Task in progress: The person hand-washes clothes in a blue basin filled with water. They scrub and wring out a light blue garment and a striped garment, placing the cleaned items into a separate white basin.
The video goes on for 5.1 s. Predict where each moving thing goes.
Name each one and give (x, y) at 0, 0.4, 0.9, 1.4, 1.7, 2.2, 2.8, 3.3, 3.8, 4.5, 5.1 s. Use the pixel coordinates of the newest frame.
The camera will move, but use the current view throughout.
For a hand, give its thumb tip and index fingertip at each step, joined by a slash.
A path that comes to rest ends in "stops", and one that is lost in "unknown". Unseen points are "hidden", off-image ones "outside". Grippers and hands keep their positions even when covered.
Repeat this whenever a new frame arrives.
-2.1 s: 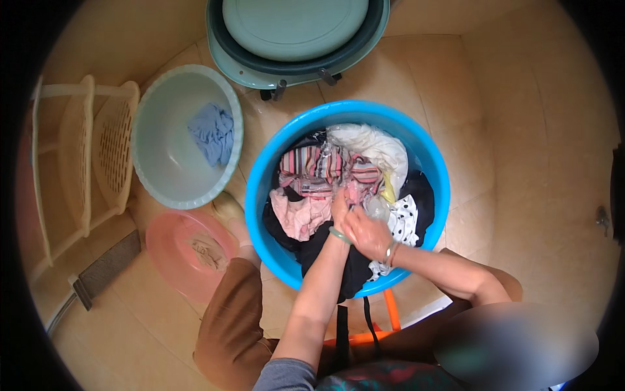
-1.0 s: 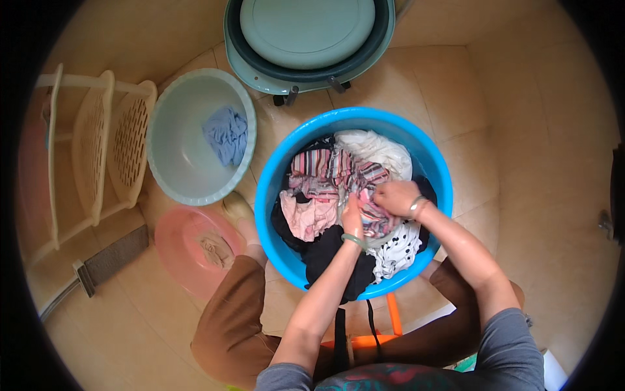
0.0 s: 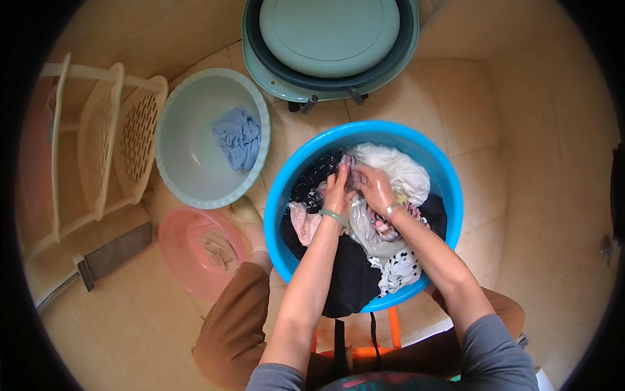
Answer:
pink striped garment: (363, 191) (378, 211) (390, 212) (389, 212) (386, 213) (389, 217) (391, 216) (397, 212) (380, 213) (390, 204) (387, 233)
left hand: (344, 166)/(344, 162) (355, 193)/(370, 189) (357, 199)/(368, 195) (357, 198)/(367, 196) (359, 200)/(372, 196) (359, 202)/(369, 197) (359, 200)/(369, 197) (355, 203)/(367, 201) (358, 197)/(369, 194) (347, 179)/(346, 177) (358, 208)/(378, 213)
right hand: (362, 185)/(356, 177) (358, 255)/(360, 245) (361, 201)/(368, 201) (362, 191)/(368, 194) (360, 228)/(367, 228) (359, 239)/(367, 237) (359, 231)/(365, 230) (358, 216)/(362, 211) (366, 187)/(371, 191) (357, 181)/(358, 167) (341, 299)/(338, 286)

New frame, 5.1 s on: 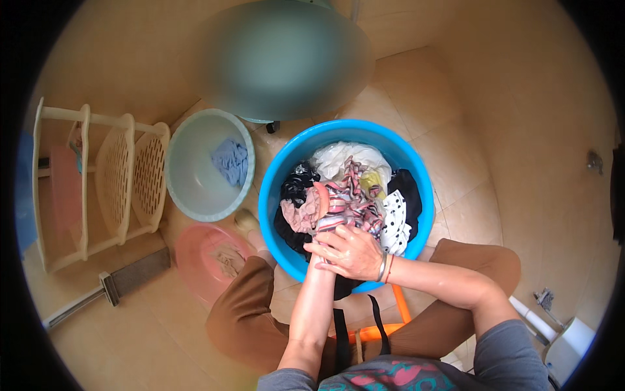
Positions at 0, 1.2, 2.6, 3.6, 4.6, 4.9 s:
pink striped garment: (350, 202) (364, 197) (341, 206) (351, 225) (362, 219) (342, 210)
left hand: (326, 190)/(343, 191) (335, 212)/(304, 170) (318, 174)/(336, 173) (329, 184)/(339, 190) (337, 188)/(347, 190) (304, 183)/(312, 191)
right hand: (321, 262)/(314, 249) (427, 165)/(428, 175) (322, 226)/(330, 219) (333, 196)/(338, 193) (347, 177)/(349, 181) (303, 252)/(308, 235)

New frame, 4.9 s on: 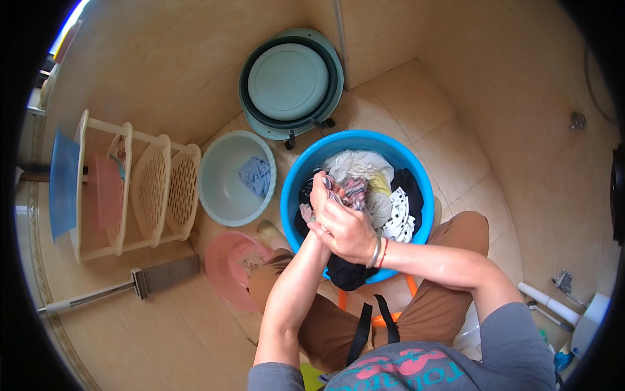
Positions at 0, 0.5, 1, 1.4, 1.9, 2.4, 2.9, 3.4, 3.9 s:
pink striped garment: (348, 194) (359, 184) (331, 184) (348, 204) (350, 191) (358, 188) (357, 198) (369, 197) (350, 183)
left hand: (319, 179)/(326, 185) (338, 173)/(327, 163) (296, 163)/(312, 149) (348, 223)/(335, 206) (331, 187)/(331, 176) (312, 159)/(325, 164) (320, 173)/(328, 187) (322, 177)/(328, 193) (324, 181)/(347, 179)
right hand: (315, 219)/(319, 207) (380, 139)/(372, 149) (367, 200)/(363, 171) (360, 198)/(363, 184) (374, 194)/(371, 174) (319, 225)/(315, 213) (327, 207)/(330, 202) (334, 198)/(336, 192) (329, 221)/(331, 214)

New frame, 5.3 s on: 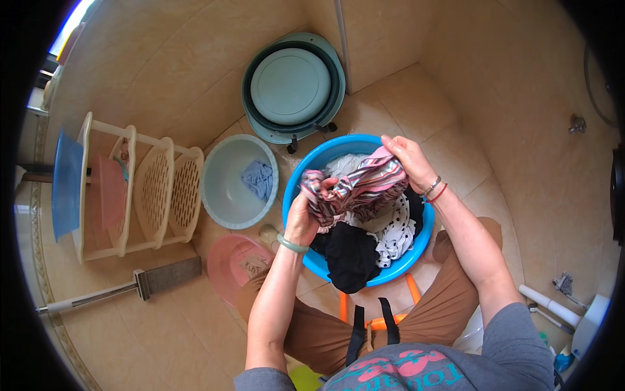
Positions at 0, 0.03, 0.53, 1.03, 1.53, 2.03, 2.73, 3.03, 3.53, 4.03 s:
pink striped garment: (355, 189) (361, 185) (340, 182) (340, 195) (349, 196) (344, 211) (343, 203) (325, 191) (354, 203) (362, 200)
left hand: (316, 186)/(326, 191) (326, 191)/(331, 187) (307, 183)/(305, 163) (313, 168)/(325, 171) (318, 183)/(328, 189) (327, 188)/(336, 189) (330, 199)/(332, 193) (273, 190)/(275, 178) (315, 171)/(328, 191) (311, 180)/(322, 195)
right hand: (384, 137)/(383, 149) (385, 137)/(384, 149) (363, 184)/(364, 167) (321, 234)/(323, 225) (319, 210)/(326, 206) (331, 192)/(337, 192) (359, 208)/(351, 192) (359, 187)/(360, 174) (320, 240)/(323, 234) (321, 206)/(326, 206)

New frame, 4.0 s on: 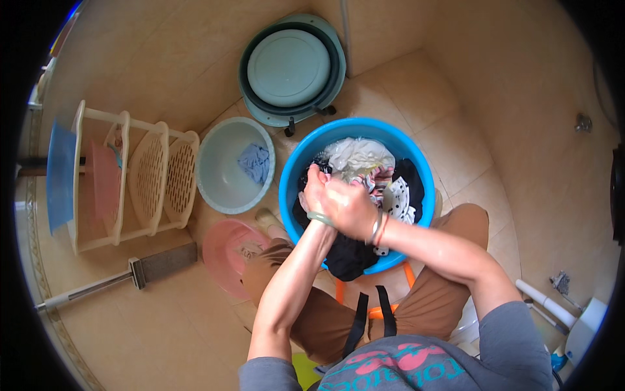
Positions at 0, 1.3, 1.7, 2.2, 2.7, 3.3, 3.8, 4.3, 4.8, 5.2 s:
pink striped garment: (363, 183) (348, 189) (350, 189) (331, 176) (342, 189) (354, 199) (350, 198) (348, 190) (330, 171) (344, 183)
left hand: (310, 162)/(321, 177) (356, 209)/(351, 203) (331, 201)/(330, 184) (291, 170)/(289, 152) (312, 154)/(328, 169) (332, 169)/(339, 179) (332, 171)/(339, 180) (326, 166)/(330, 184) (268, 162)/(278, 158) (320, 155)/(335, 140)
right hand: (320, 189)/(325, 189) (353, 172)/(345, 161) (363, 149)/(370, 169) (343, 174)/(349, 154) (320, 209)/(323, 204) (344, 160)/(350, 167) (343, 161)/(347, 163) (343, 151)/(350, 157) (360, 166)/(354, 140) (330, 204)/(319, 191)

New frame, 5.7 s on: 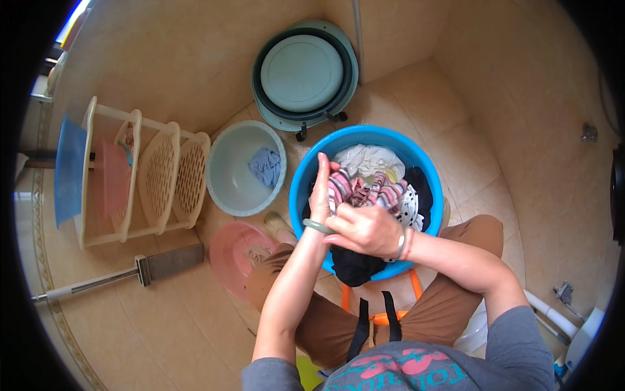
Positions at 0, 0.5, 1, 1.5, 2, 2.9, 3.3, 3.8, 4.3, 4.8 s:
pink striped garment: (363, 194) (366, 202) (359, 180) (361, 195) (355, 186) (347, 192) (353, 178) (353, 187) (366, 194) (384, 211)
left hand: (318, 158)/(337, 167) (339, 173)/(348, 175) (348, 189)/(346, 173) (356, 187)/(350, 178) (352, 181)/(347, 175) (342, 195)/(351, 188) (346, 183)/(334, 178) (348, 178)/(339, 174) (367, 188)/(376, 186) (367, 198)/(376, 195)
right hand: (336, 230)/(333, 213) (356, 161)/(358, 165) (369, 201)/(364, 181) (365, 191)/(366, 188) (358, 181)/(361, 176) (344, 193)/(346, 188) (373, 168)/(371, 160) (365, 180)/(361, 181) (356, 232)/(348, 221) (364, 188)/(368, 187)

